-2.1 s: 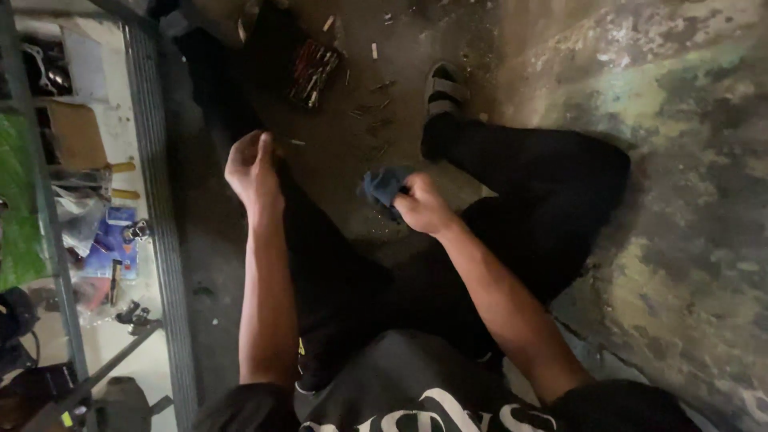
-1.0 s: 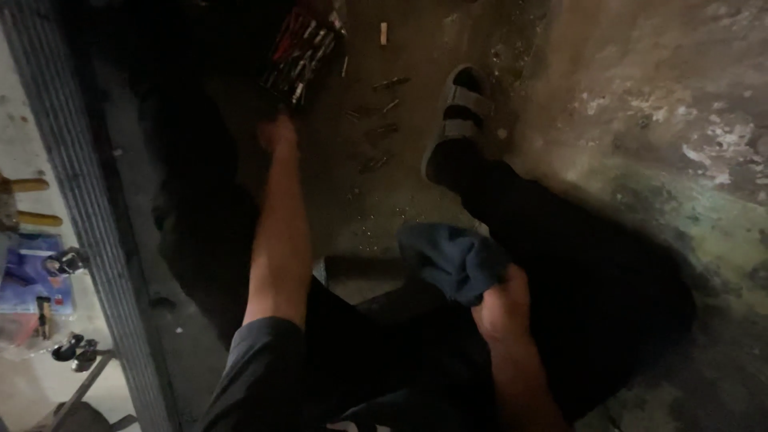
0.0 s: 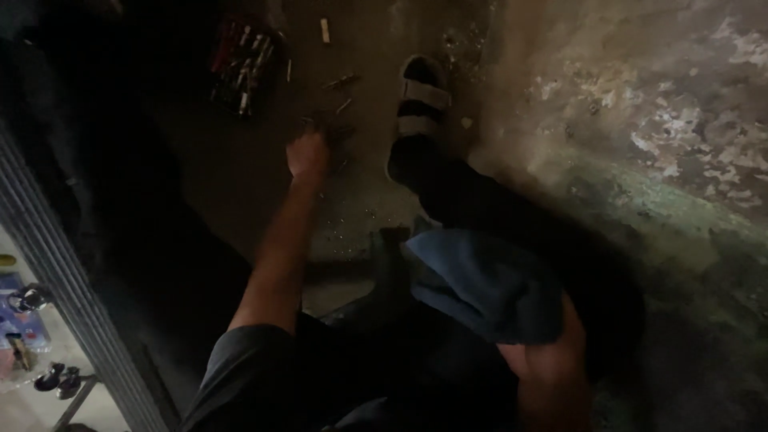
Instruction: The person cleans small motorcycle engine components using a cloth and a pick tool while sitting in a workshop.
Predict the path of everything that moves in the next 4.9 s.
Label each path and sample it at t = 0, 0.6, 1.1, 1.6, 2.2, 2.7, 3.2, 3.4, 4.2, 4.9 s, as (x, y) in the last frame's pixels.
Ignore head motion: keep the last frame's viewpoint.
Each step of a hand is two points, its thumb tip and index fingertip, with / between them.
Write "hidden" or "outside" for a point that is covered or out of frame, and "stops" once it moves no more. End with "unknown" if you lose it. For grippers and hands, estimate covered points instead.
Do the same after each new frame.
blue cloth: (490, 286) (483, 273) (470, 283) (424, 266) (416, 375) outside (389, 402) (384, 408) (420, 327) (421, 354)
long metal drill bit: hidden hidden hidden (340, 377) (338, 372) (319, 366) (341, 368) (337, 367) (364, 397) (374, 382)
left hand: (318, 143)/(318, 144) (322, 143)/(320, 131) (338, 169)/(334, 149) (362, 383)/(372, 370) (326, 380)/(323, 355) (300, 380)/(305, 354) (327, 379)/(332, 349) (331, 378)/(329, 356) (342, 425)/(342, 392) (350, 421)/(358, 424)
right hand: (558, 282)/(543, 265) (537, 293)/(515, 275) (505, 278)/(471, 255) (437, 273)/(426, 257) (409, 380)/(404, 367) outside (381, 415)/(367, 404) (369, 427)/(358, 410) (426, 339)/(415, 338) (412, 365)/(401, 355)

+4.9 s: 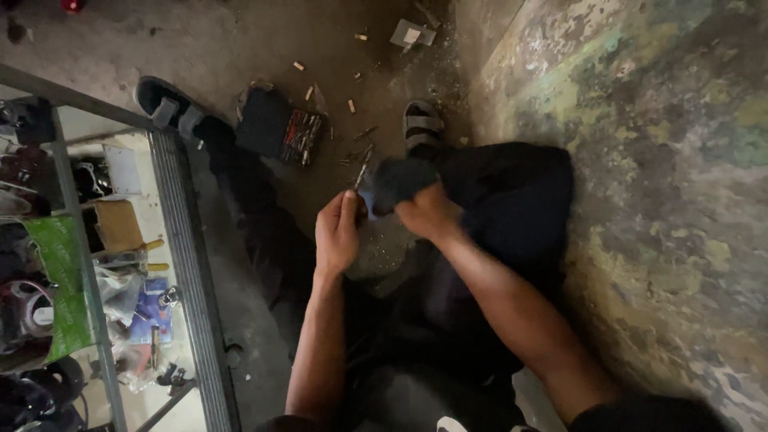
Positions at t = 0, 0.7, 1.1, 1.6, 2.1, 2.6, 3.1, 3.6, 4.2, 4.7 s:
blue cloth: (398, 184) (399, 171) (394, 171) (406, 176) (393, 178) (382, 184) (392, 179) (396, 179) (386, 188) (394, 183)
long metal drill bit: (362, 172) (380, 193) (381, 194) (381, 194) (375, 196) (378, 203) (381, 210) (382, 207) hidden hidden
left hand: (353, 194)/(364, 214) (375, 203)/(379, 217) (381, 205)/(373, 216) (374, 208)/(379, 225) (378, 212)/(381, 216) (377, 218)/(377, 222) (384, 220)/(383, 227) (377, 217)/(384, 233) (371, 213)/(374, 227) (380, 215)/(383, 232)
right hand: (395, 193)/(386, 184) (401, 185)/(399, 181) (392, 180)/(397, 184) (428, 166)/(432, 160) (393, 179)/(388, 176) (382, 195)/(381, 195) (399, 193)/(397, 189) (408, 186)/(410, 190) (400, 204)/(401, 200) (405, 195)/(418, 198)

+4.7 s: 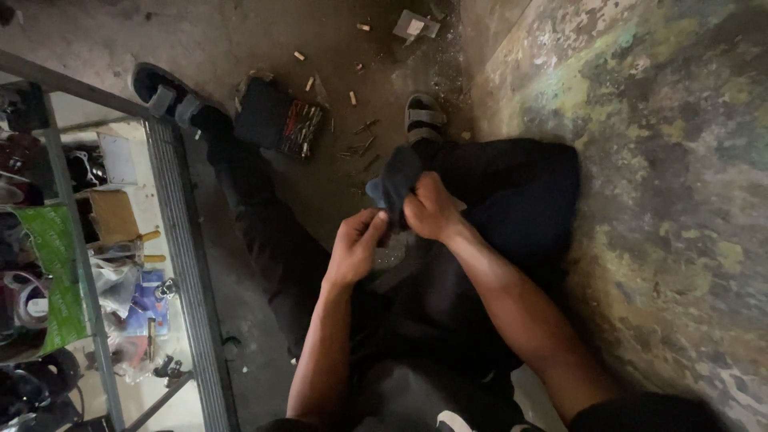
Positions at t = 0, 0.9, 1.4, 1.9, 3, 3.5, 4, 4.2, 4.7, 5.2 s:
blue cloth: (397, 182) (411, 163) (383, 187) (391, 181) (411, 163) (384, 174) (387, 172) (387, 175) (391, 173) (394, 171)
long metal drill bit: hidden (375, 172) (374, 179) hidden (388, 189) (373, 174) (383, 176) (386, 176) (390, 182) (385, 187)
left hand: (383, 215)/(385, 232) (379, 203)/(381, 211) (378, 208)/(383, 214) (386, 209)/(383, 210) (391, 210)/(380, 211) (381, 198)/(376, 204) (387, 203)/(376, 206) (390, 204)/(379, 208) (392, 205)/(385, 211) (385, 209)/(392, 220)
right hand: (408, 195)/(421, 198) (417, 189)/(412, 174) (397, 195)/(392, 196) (406, 186)/(399, 186) (443, 158)/(444, 149) (403, 182)/(396, 179) (394, 171)/(379, 173) (398, 175)/(389, 180) (400, 189)/(396, 185) (407, 166)/(399, 168)

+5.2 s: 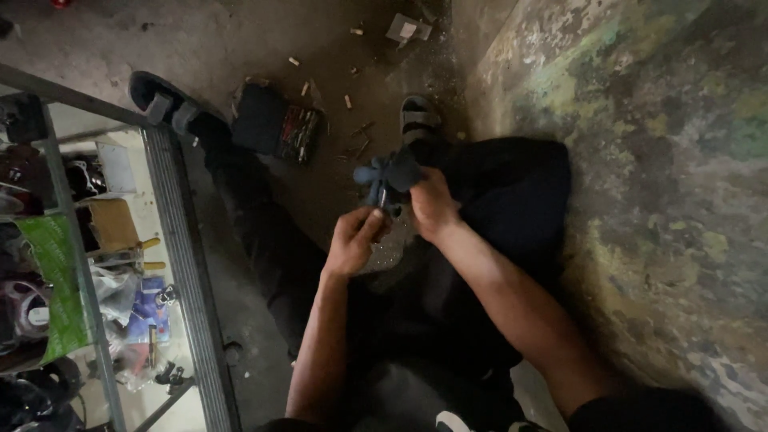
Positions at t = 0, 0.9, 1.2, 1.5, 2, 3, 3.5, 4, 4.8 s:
blue cloth: (389, 175) (397, 170) (395, 169) (395, 167) (383, 179) (389, 185) (407, 164) (376, 222) (364, 215)
long metal drill bit: (380, 192) (386, 188) (383, 190) (383, 189) (360, 194) (359, 197) (383, 192) (366, 198) (343, 206)
left hand: (381, 213)/(388, 224) (383, 202)/(384, 217) (382, 205)/(380, 214) (381, 204)/(381, 211) (352, 200)/(352, 202) (351, 187)/(351, 175) (371, 206)/(362, 187) (365, 216)/(355, 207) (338, 204)/(338, 207)
right hand: (402, 171)/(394, 173) (406, 162)/(397, 159) (405, 166)/(397, 171) (411, 165)/(406, 172) (395, 184)/(390, 174) (403, 186)/(395, 174) (423, 168)/(413, 160) (384, 211)/(382, 211) (376, 211)/(370, 195)

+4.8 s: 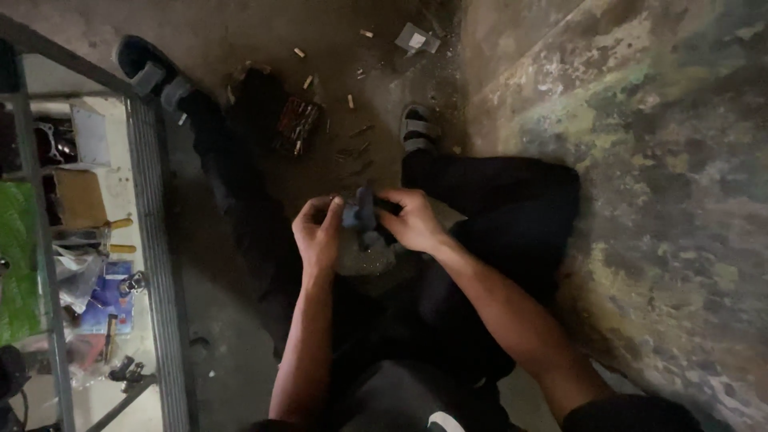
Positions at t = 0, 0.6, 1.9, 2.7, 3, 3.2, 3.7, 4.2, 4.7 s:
blue cloth: (365, 214) (370, 211) (305, 204) (316, 183) (323, 177) (321, 173) (316, 197) (322, 192) (317, 199)
long metal drill bit: (343, 203) (351, 202) (257, 207) (299, 198) (314, 194) (318, 185) (301, 179) (317, 187) (319, 193)
left hand: (339, 200)/(338, 203) (351, 207)/(351, 207) (280, 205)/(277, 199) (320, 227)/(256, 168) (324, 220)/(291, 188) (318, 213)/(313, 211) (304, 207)/(300, 207) (314, 217)/(304, 218) (313, 223)/(315, 221)
right hand: (378, 210)/(373, 194) (379, 215)/(379, 203) (320, 204)/(310, 195) (338, 177)/(326, 164) (334, 172)/(331, 182) (329, 172)/(321, 158) (327, 196)/(318, 186) (332, 187)/(319, 187) (335, 186)/(320, 183)

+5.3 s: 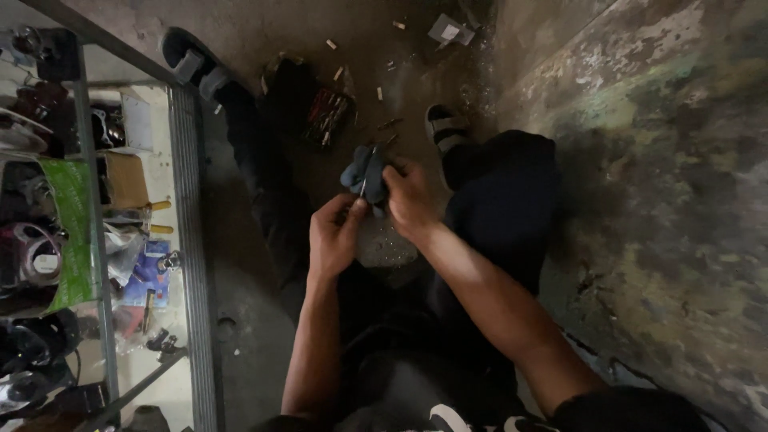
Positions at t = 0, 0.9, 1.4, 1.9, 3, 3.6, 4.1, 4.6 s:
blue cloth: (366, 175) (372, 167) (363, 174) (375, 162) (378, 165) (368, 173) (365, 202) (363, 210)
long metal drill bit: (366, 179) (364, 182) (363, 185) (351, 187) (358, 191) (338, 186) (324, 184) (343, 190)
left hand: (362, 203)/(364, 203) (365, 201)/(360, 203) (362, 209)/(370, 215) (346, 210)/(353, 216) (354, 214)/(357, 217) (317, 192)/(324, 191) (300, 172)/(315, 170) (333, 166)/(338, 165)
right hand: (384, 168)/(372, 166) (399, 159)/(394, 155) (391, 158)/(389, 169) (382, 163)/(378, 148) (390, 157)/(384, 147) (382, 179)/(378, 169) (390, 187)/(380, 165) (375, 208)/(365, 202)

